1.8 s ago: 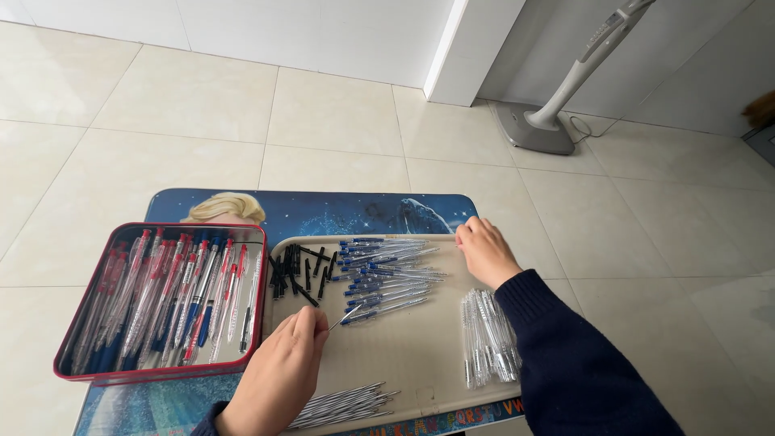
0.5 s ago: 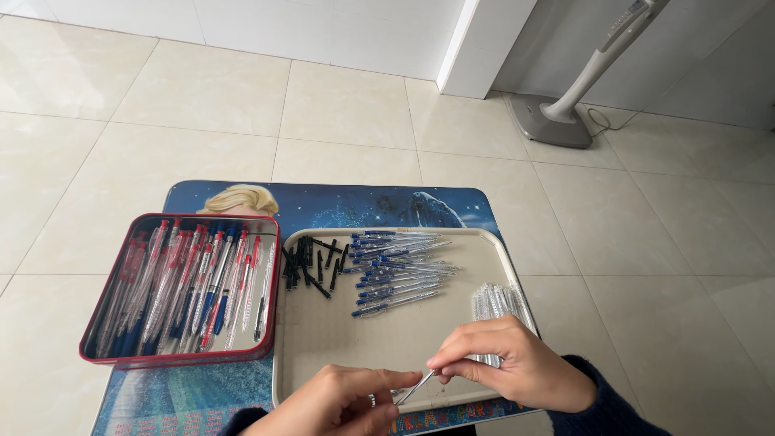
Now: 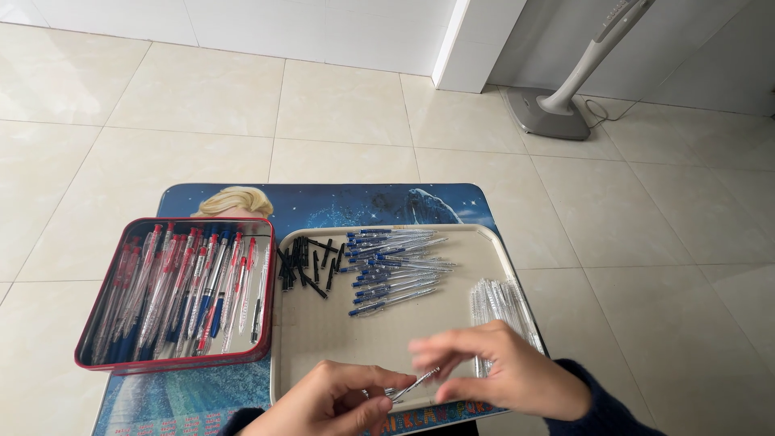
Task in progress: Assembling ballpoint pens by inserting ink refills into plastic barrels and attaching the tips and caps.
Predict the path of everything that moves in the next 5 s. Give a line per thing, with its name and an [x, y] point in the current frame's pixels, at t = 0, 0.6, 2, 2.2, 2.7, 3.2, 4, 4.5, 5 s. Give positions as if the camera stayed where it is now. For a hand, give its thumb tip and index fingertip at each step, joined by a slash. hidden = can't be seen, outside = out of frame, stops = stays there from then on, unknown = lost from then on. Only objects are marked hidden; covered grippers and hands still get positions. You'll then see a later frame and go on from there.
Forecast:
thin ink refill: [412, 386] [403, 381] [407, 385] [410, 386] [418, 389] [410, 357] [416, 329] hidden hidden
clear pen barrel: hidden hidden [499, 318] [495, 314] [458, 334] [436, 339] [425, 327] stops
left hand: [385, 407]/[407, 394] [380, 400]/[401, 385] [384, 403]/[404, 393] [384, 405]/[407, 392] [393, 407]/[420, 396] [376, 391]/[390, 367] [313, 288]/[311, 288] [341, 359]/[348, 352] [347, 360]/[353, 346]
right hand: [436, 403]/[412, 351] [456, 333]/[470, 341] [495, 341]/[498, 330] [496, 337]/[484, 307] [469, 322]/[455, 312] [441, 338]/[428, 335] [429, 333]/[421, 320] stops

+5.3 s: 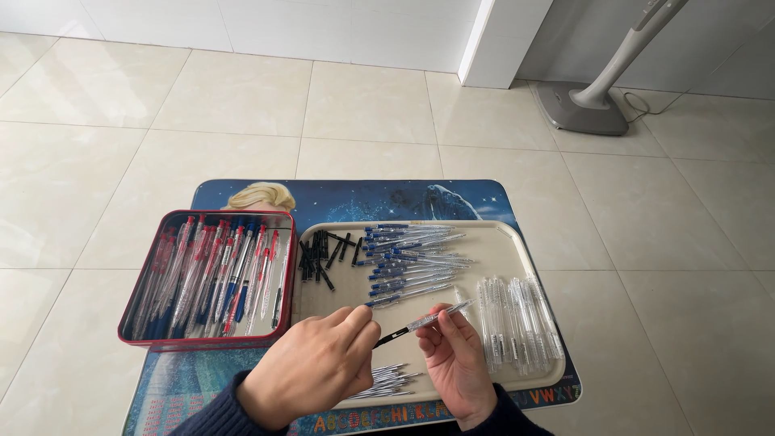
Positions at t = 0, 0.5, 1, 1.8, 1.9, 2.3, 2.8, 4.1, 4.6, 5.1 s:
clear pen barrel: [438, 316] [436, 326] [433, 333] [437, 335] [437, 337] [409, 332] hidden hidden hidden hidden
black pen clicker insert: [391, 337] [415, 340] [389, 331] [398, 332] [396, 335] [372, 338] hidden hidden hidden hidden
thin ink refill: hidden hidden hidden hidden hidden hidden hidden hidden [384, 349] [389, 319]
clear pen barrel: [463, 298] [463, 298] [463, 298] [463, 298] [463, 298] [463, 298] [463, 298] [463, 298] [459, 240] [459, 203]
left hand: [363, 354]/[366, 340] [401, 351]/[396, 341] [391, 340]/[389, 341] [402, 354]/[407, 333] [398, 352]/[401, 341] [383, 340]/[381, 334] [256, 291]/[248, 309] [292, 354]/[297, 355] [356, 350]/[352, 344] [366, 332]/[364, 325]
right hand: [442, 318]/[433, 309] [436, 328]/[430, 321] [409, 341]/[408, 327] [420, 342]/[417, 328] [417, 345]/[414, 333] [415, 345]/[415, 322] [420, 340]/[414, 318] [482, 319]/[484, 317] [467, 321]/[474, 321] [471, 301]/[463, 298]

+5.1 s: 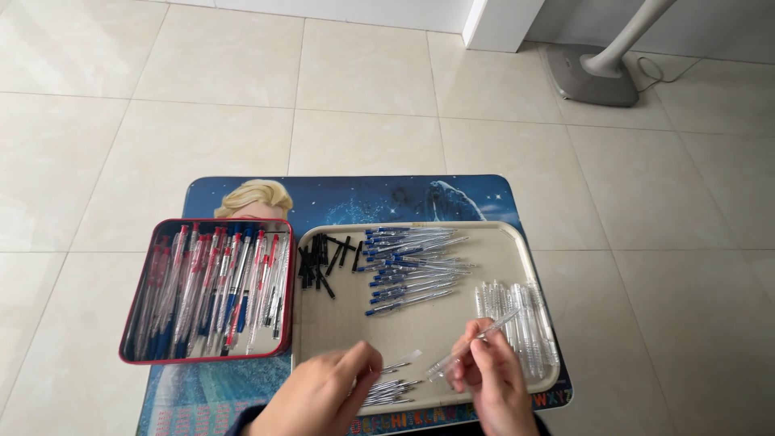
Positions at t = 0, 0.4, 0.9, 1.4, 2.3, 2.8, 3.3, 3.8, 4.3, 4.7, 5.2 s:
thin ink refill: [391, 367] [410, 368] [416, 348] [443, 333] hidden hidden hidden hidden hidden hidden hidden
clear pen barrel: [472, 344] [475, 334] [445, 332] [447, 330] [439, 327] [438, 327] [435, 339] [435, 345] [436, 355] [437, 350] [432, 358]
black pen clicker insert: hidden hidden hidden [326, 278] [388, 320] [386, 316] [409, 346] [395, 342] [407, 372] [398, 351] [408, 372]
left hand: [368, 381]/[367, 375] [379, 389]/[379, 389] [391, 379]/[394, 319] [335, 308]/[336, 304] [365, 320]/[359, 314] [364, 315]/[358, 311] [392, 342]/[398, 332] [405, 362]/[402, 331] [393, 369]/[415, 335] [406, 366]/[408, 346] [376, 369]/[418, 357]
right hand: [472, 344]/[464, 340] [477, 330]/[465, 330] [458, 327]/[444, 324] [460, 328]/[444, 325] [454, 329]/[436, 321] [452, 331]/[433, 324] [448, 340]/[427, 335] [430, 358]/[422, 345] [446, 357]/[429, 351] [431, 363]/[423, 349] [445, 356]/[430, 348]

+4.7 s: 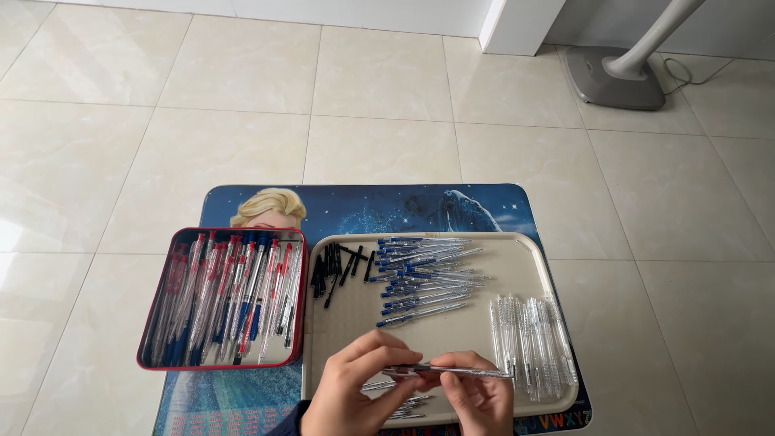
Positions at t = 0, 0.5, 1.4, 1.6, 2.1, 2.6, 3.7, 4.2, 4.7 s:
clear pen barrel: [448, 371] [443, 378] [440, 373] [430, 366] [280, 314] hidden hidden hidden hidden
black pen clicker insert: [408, 368] [418, 390] [398, 374] [399, 368] hidden hidden hidden hidden hidden
thin ink refill: hidden hidden hidden hidden [374, 401] [374, 401] [403, 354] [409, 342] [411, 347]
left hand: [416, 385]/[418, 365] [384, 389]/[429, 376] [407, 389]/[411, 374] [396, 379]/[397, 371] [280, 311]/[271, 326] [374, 394]/[373, 383] [374, 383]/[369, 377] [374, 376]/[367, 374] [376, 375]/[369, 373]
right hand: [442, 381]/[434, 366] [458, 373]/[442, 364] [436, 383]/[428, 369] [429, 373]/[419, 364] [431, 371]/[420, 366] [459, 368]/[447, 361] [527, 248]/[531, 245] [568, 333]/[575, 335] [568, 341]/[573, 334]

